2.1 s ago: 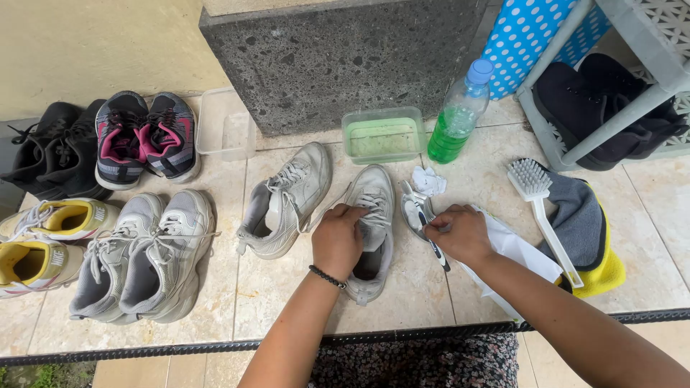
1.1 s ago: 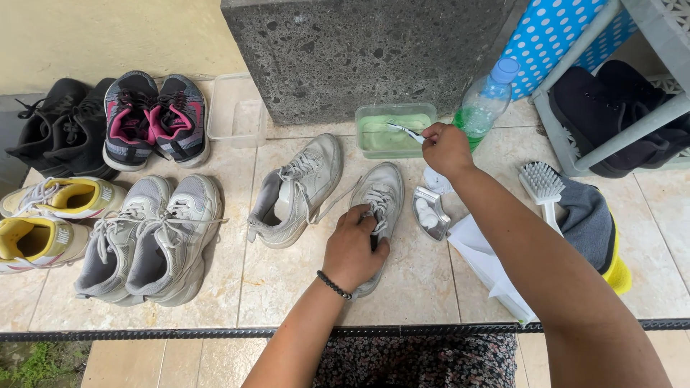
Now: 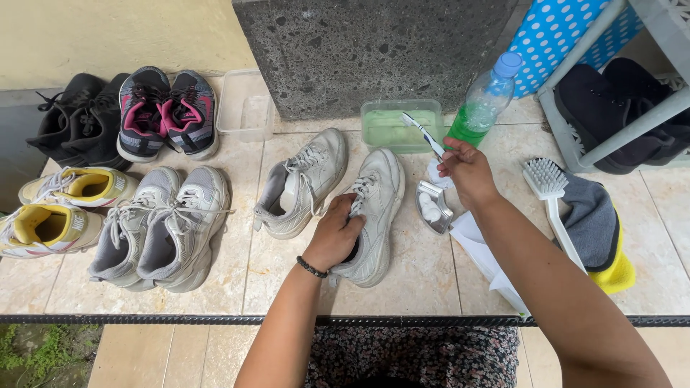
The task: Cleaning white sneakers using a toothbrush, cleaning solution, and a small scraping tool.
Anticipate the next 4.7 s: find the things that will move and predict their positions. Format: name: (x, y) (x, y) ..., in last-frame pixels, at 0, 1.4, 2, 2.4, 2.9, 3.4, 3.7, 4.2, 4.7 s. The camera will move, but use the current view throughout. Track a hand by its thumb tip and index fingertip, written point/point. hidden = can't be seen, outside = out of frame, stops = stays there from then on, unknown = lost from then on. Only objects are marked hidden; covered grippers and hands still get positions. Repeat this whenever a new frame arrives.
white and black toothbrush: (428, 139) (397, 234) (394, 192) (399, 206) (408, 204) (406, 196) (398, 198) stops
right hand: (446, 157)/(445, 144) (413, 269)/(405, 240) (411, 221)/(400, 195) (417, 237)/(404, 210) (427, 231)/(416, 205) (424, 224)/(413, 199) (417, 229)/(405, 203) (424, 222)/(407, 199) (430, 220)/(407, 198)

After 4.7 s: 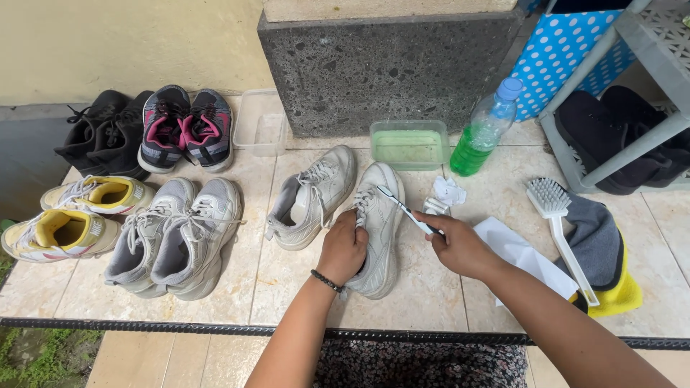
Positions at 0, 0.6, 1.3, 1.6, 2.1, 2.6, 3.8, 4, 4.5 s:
white and black toothbrush: (408, 212) (420, 219) (409, 237) (400, 242) (398, 249) (399, 251) (390, 236) (398, 269) (405, 271)
left hand: (359, 229)/(359, 217) (368, 229)/(366, 214) (363, 228)/(366, 217) (361, 225)/(363, 216) (363, 224)/(367, 224) (361, 226)/(364, 220) (364, 226)/(369, 230) (356, 223)/(358, 234) (372, 225)/(376, 236)
right hand: (435, 234)/(413, 212) (447, 247)/(425, 224) (424, 271)/(415, 241) (417, 279)/(407, 247) (417, 291)/(408, 258) (420, 287)/(407, 255) (412, 274)/(400, 243) (418, 308)/(406, 273) (424, 317)/(416, 279)

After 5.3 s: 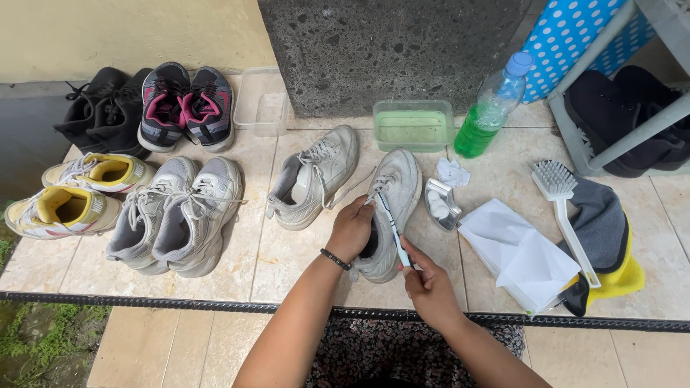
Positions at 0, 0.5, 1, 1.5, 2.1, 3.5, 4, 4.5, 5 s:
white and black toothbrush: (395, 231) (399, 233) (398, 240) (413, 215) (409, 233) (401, 207) (405, 182) (413, 187) (417, 209)
left hand: (371, 202)/(375, 199) (373, 203)/(373, 198) (370, 201)/(376, 201) (374, 209)/(374, 217) (365, 209)/(360, 220) (360, 208)/(369, 209) (364, 209)/(370, 212) (359, 209)/(368, 212) (358, 208)/(354, 220)
right hand: (405, 270)/(404, 239) (411, 275)/(408, 242) (416, 284)/(409, 251) (425, 251)/(420, 222) (420, 275)/(418, 243) (420, 235)/(408, 207) (420, 210)/(411, 185) (428, 219)/(418, 191) (424, 245)/(423, 218)

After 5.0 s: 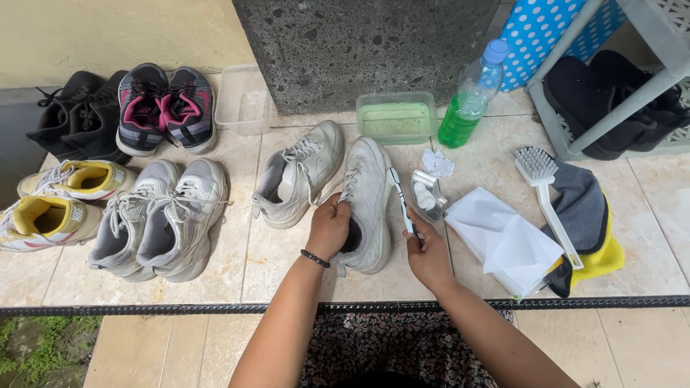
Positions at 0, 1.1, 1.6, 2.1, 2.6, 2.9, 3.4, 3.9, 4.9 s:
white and black toothbrush: (402, 202) (390, 217) (388, 227) (400, 187) (408, 128) (410, 126) (411, 122) (418, 124) (379, 225)
left hand: (343, 203)/(340, 216) (333, 198)/(343, 200) (339, 199)/(348, 202) (339, 200)/(346, 203) (376, 200)/(375, 198) (386, 226)/(375, 226) (408, 232)/(389, 225) (375, 227)/(367, 203) (352, 205)/(361, 212)
right hand: (410, 237)/(409, 210) (408, 248)/(400, 221) (405, 262)/(396, 232) (418, 224)/(412, 195) (419, 139)/(414, 131) (417, 137)/(411, 128) (424, 137)/(417, 128) (429, 147)/(427, 132) (392, 257)/(388, 235)

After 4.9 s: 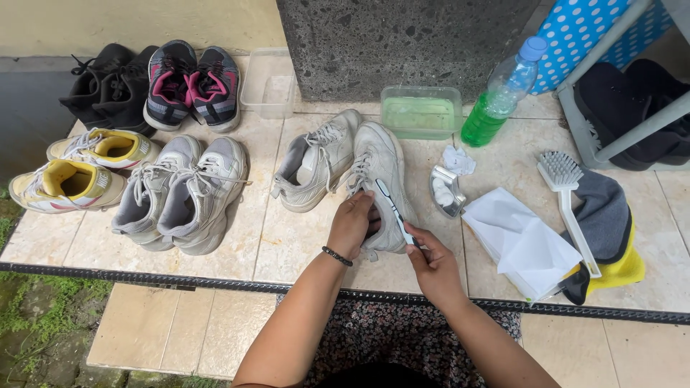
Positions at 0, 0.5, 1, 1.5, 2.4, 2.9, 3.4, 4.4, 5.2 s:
white and black toothbrush: (397, 214) (407, 206) (402, 212) (409, 230) (404, 248) (405, 273) (414, 249) (412, 252) (416, 255)
left hand: (372, 193)/(380, 200) (376, 195)/(384, 200) (371, 198)/(382, 197) (369, 194)/(373, 206) (372, 194)/(378, 208) (371, 193)/(376, 191) (373, 194)/(382, 199) (383, 196)/(390, 197) (394, 231)/(389, 195)
right hand: (407, 248)/(405, 225) (418, 241)/(417, 217) (415, 247)/(411, 224) (416, 268)/(416, 244) (412, 283)/(409, 259) (413, 312)/(411, 287) (421, 286)/(423, 262) (417, 289)/(418, 263) (424, 299)/(423, 272)

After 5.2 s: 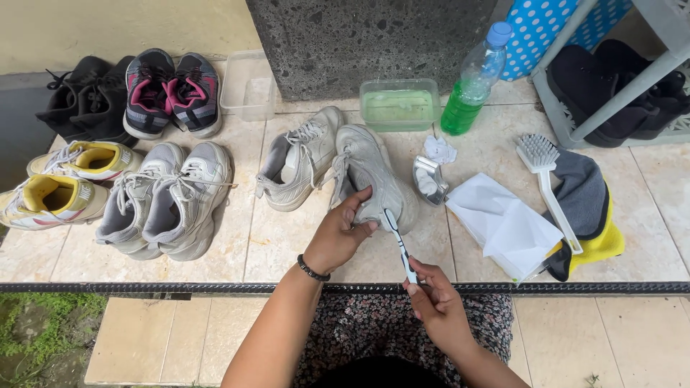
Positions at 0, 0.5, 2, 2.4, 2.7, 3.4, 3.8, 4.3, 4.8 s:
white and black toothbrush: (401, 246) (405, 231) (437, 155) (431, 150) (436, 198) (404, 186) (395, 182) (394, 190) (404, 221)
white sneaker: (372, 179) (380, 184) (379, 183) (377, 194) (381, 176) (382, 174) (379, 172) (369, 168) (370, 173)
left hand: (377, 224)/(371, 189) (364, 204)/(372, 189) (384, 212)/(358, 139) (363, 214)/(379, 141) (382, 202)/(362, 144) (383, 206)/(361, 156) (382, 206)/(357, 156) (375, 198)/(344, 149) (372, 206)/(344, 161)
right hand: (411, 288)/(409, 262) (412, 272)/(411, 248) (413, 187)/(424, 174) (413, 195)/(423, 169) (450, 247)/(451, 206) (422, 234)/(420, 197) (411, 228)/(409, 192) (407, 238)/(407, 204) (418, 267)/(417, 233)

